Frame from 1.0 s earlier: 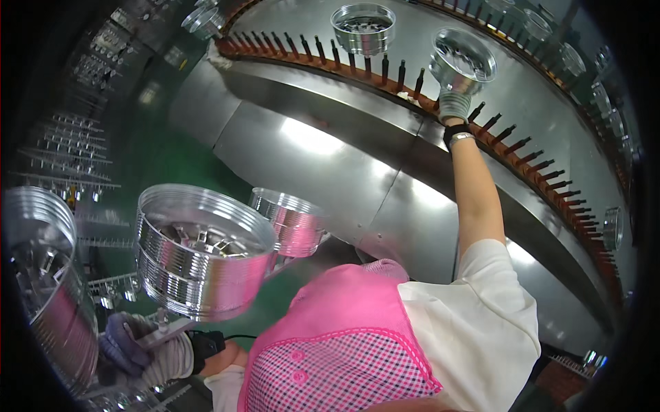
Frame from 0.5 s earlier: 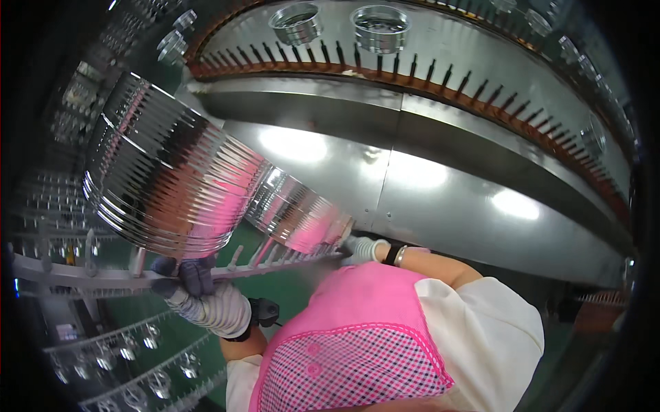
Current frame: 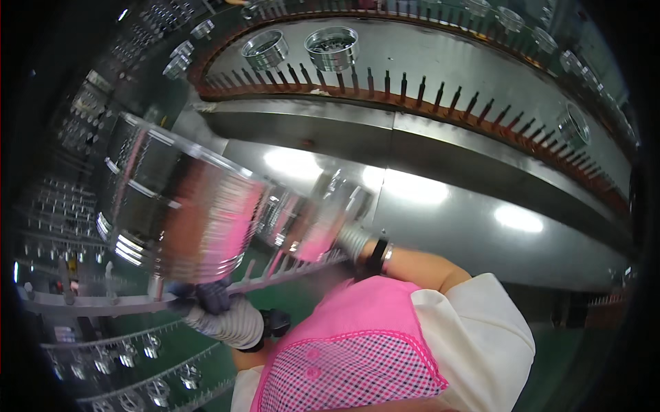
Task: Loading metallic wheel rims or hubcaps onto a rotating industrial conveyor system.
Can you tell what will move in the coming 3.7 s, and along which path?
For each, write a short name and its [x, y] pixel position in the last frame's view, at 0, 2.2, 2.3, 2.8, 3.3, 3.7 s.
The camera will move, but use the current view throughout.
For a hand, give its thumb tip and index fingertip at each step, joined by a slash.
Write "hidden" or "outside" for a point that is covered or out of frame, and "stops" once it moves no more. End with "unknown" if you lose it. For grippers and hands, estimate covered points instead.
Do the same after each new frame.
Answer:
long gray pegged rack: [186, 299] outside outside hidden hidden hidden
chrome wheel rim: [311, 218] [528, 71] [528, 71] [528, 71] [528, 71] hidden
chrome wheel rim: [184, 201] [505, 336] [570, 358] [598, 332] [617, 150] hidden
chrome wheel rim: hidden [274, 331] [336, 304] [554, 246] [554, 350] [582, 334]
left hand: [172, 305]/[187, 288] outside outside [553, 408]/[548, 393] unknown
right hand: [329, 215]/[326, 216] [424, 334]/[407, 313] [434, 336]/[425, 320] [513, 343]/[504, 350] [596, 155]/[592, 150] [600, 249]/[604, 232]

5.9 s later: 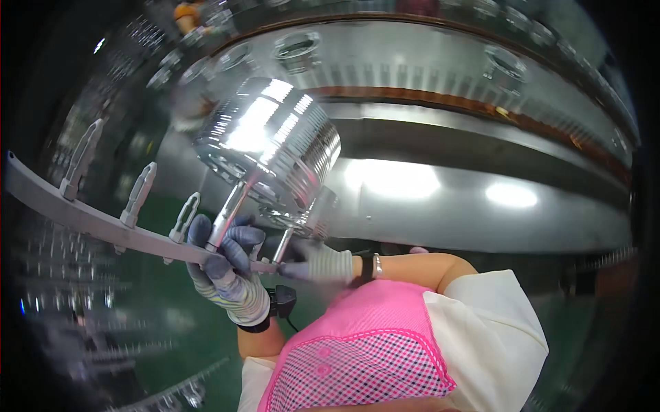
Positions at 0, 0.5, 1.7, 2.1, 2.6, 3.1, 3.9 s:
long gray pegged rack: [191, 253] [336, 321] [557, 271] [558, 128] [583, 161] [619, 226] hidden
chrome wheel rim: [301, 211] [545, 147] [522, 85] [538, 75] [538, 75] [538, 75] hidden
chrome wheel rim: [270, 142] [332, 184] [513, 100] [561, 98] [595, 158] [626, 176] [606, 146]
left hand: [216, 258]/[201, 215] [346, 334]/[326, 294] [591, 211]/[552, 197] [579, 138]/[555, 120] [590, 177]/[584, 164] [629, 218]/[618, 216] unknown
right hand: [285, 268]/[275, 254] [519, 136]/[514, 139] [508, 121]/[506, 115] [596, 138]/[571, 127] [593, 158]/[594, 162] [620, 168]/[616, 166] [600, 159]/[601, 157]

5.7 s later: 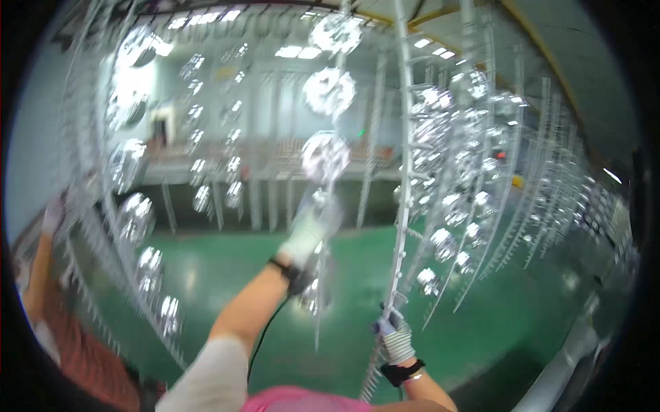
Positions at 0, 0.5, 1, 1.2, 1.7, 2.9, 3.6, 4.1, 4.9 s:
long gray pegged rack: [400, 237] [456, 167] [458, 186] [428, 212] hidden hidden hidden hidden hidden
long gray pegged rack: [330, 185] [323, 150] [306, 160] [300, 186] [436, 308] [534, 410] hidden hidden hidden
chrome wheel rim: [316, 296] [325, 286] [335, 275] [335, 282] [490, 354] hidden hidden hidden hidden
chrome wheel rim: [318, 263] [301, 254] [332, 240] [332, 253] [486, 337] hidden hidden hidden hidden
chrome wheel rim: [321, 211] [306, 214] [329, 194] [329, 210] [491, 293] hidden hidden hidden hidden
chrome wheel rim: [326, 158] [310, 161] [323, 137] [322, 153] [486, 225] hidden hidden hidden hidden
chrome wheel rim: [330, 92] [313, 92] [327, 74] [323, 94] hidden hidden hidden hidden hidden
chrome wheel rim: [336, 34] [319, 32] [334, 23] hidden hidden hidden hidden hidden hidden
left hand: [323, 197]/[327, 191] [323, 222]/[311, 208] [307, 191]/[306, 189] [308, 201]/[311, 206] [425, 267]/[434, 280] [576, 361]/[580, 341] outside/[556, 398] unknown
right hand: [381, 317]/[382, 306] [451, 182]/[451, 177] [440, 212]/[450, 201] [439, 280]/[449, 269] outside unknown

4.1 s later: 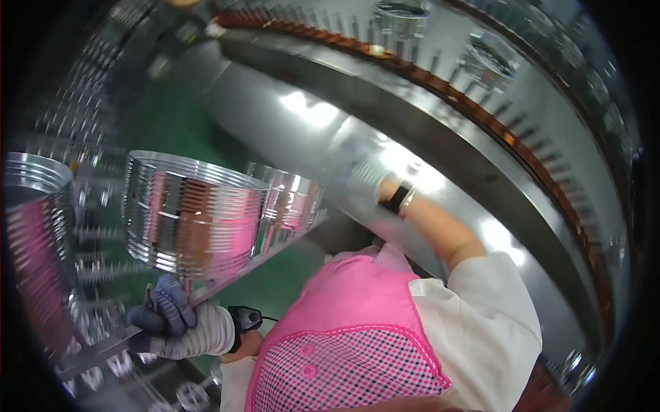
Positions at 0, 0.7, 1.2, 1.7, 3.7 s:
long gray pegged rack: [196, 297] [293, 361] outside outside [590, 294]
chrome wheel rim: [286, 204] [576, 162] [569, 104] [617, 209] [617, 209]
chrome wheel rim: [194, 214] [309, 210] [354, 269] [392, 242] [624, 189]
chrome wheel rim: [39, 252] [98, 201] outside [487, 349] hidden
left hand: [129, 335]/[167, 335] [247, 375]/[289, 361] outside outside/[422, 406] [577, 323]/[577, 306]
right hand: [356, 154]/[356, 147] [525, 121]/[511, 120] [514, 95]/[513, 97] [452, 284]/[445, 258] unknown

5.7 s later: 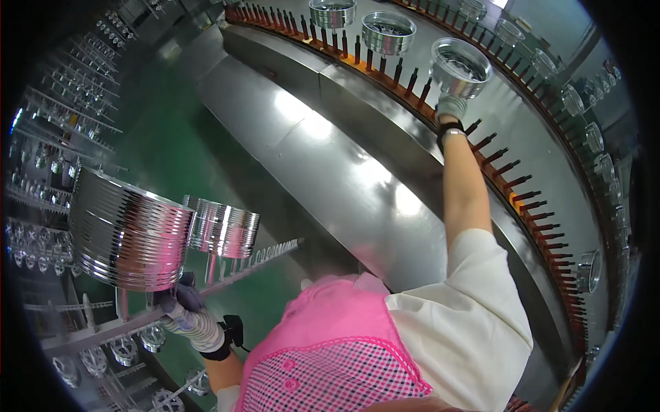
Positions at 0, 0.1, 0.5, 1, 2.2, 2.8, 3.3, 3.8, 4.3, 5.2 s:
long gray pegged rack: [170, 309] [171, 299] [110, 208] hidden hidden outside hidden hidden hidden hidden
chrome wheel rim: [460, 68] [473, 75] [389, 6] [389, 6] [389, 6] hidden hidden hidden hidden hidden
chrome wheel rim: [222, 228] [230, 218] [231, 162] [176, 166] [569, 148] [569, 148] [569, 148] hidden hidden hidden
chrome wheel rim: [132, 229] [137, 215] [178, 116] [182, 75] [342, 387] [469, 393] [584, 295] hidden hidden hidden
left hand: [162, 298]/[169, 280] [163, 291]/[168, 272] [125, 212]/[131, 186] [103, 191]/[111, 148] outside/[222, 378] outside outside outside unknown
right hand: [449, 100]/[452, 99] [457, 96]/[458, 98] [296, 191]/[297, 172] [256, 152]/[252, 158] outside/[277, 392] [444, 397]/[438, 396] [564, 289]/[563, 286] [436, 313]/[455, 297] outside unknown

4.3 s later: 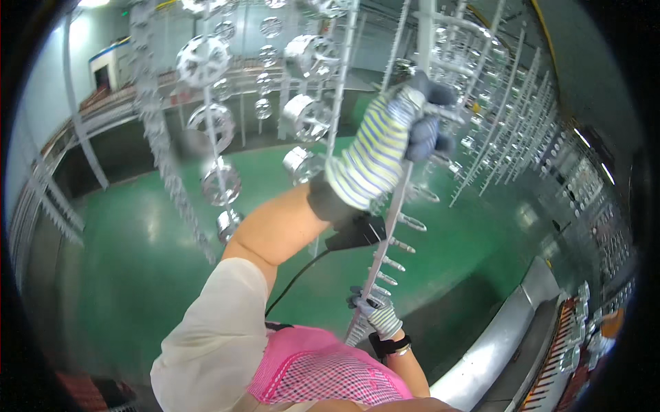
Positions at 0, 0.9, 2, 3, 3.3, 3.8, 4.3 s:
long gray pegged rack: [402, 185] [484, 90] [455, 132] hidden hidden hidden hidden
long gray pegged rack: [341, 82] [316, 55] [345, 132] [474, 176] [479, 162] [534, 172] [522, 172]
chrome wheel rim: [336, 233] [326, 201] [398, 199] [476, 379] outside outside [538, 398]
chrome wheel rim: [303, 165] [328, 164] [397, 173] [498, 268] [506, 265] [528, 212] hidden
chrome wheel rim: [306, 117] [325, 117] [395, 136] [516, 214] [521, 225] [547, 182] [557, 203]
chrome wheel rim: [310, 58] [311, 65] [371, 84] [535, 116] [529, 121] [572, 163] [572, 184]
chrome wheel rim: hidden [331, 2] [384, 24] hidden hidden [601, 128] hidden
left hand: [421, 83]/[448, 104] [326, 126]/[316, 110] [365, 133]/[367, 139] [490, 153]/[489, 165] [496, 156]/[503, 170] [524, 182]/[527, 192] [526, 177]/[529, 188]
right hand: [356, 303]/[355, 289] [470, 94]/[472, 93] [423, 270]/[428, 272] [468, 353]/[469, 353] [492, 406]/outside outside [519, 392]/[517, 399]

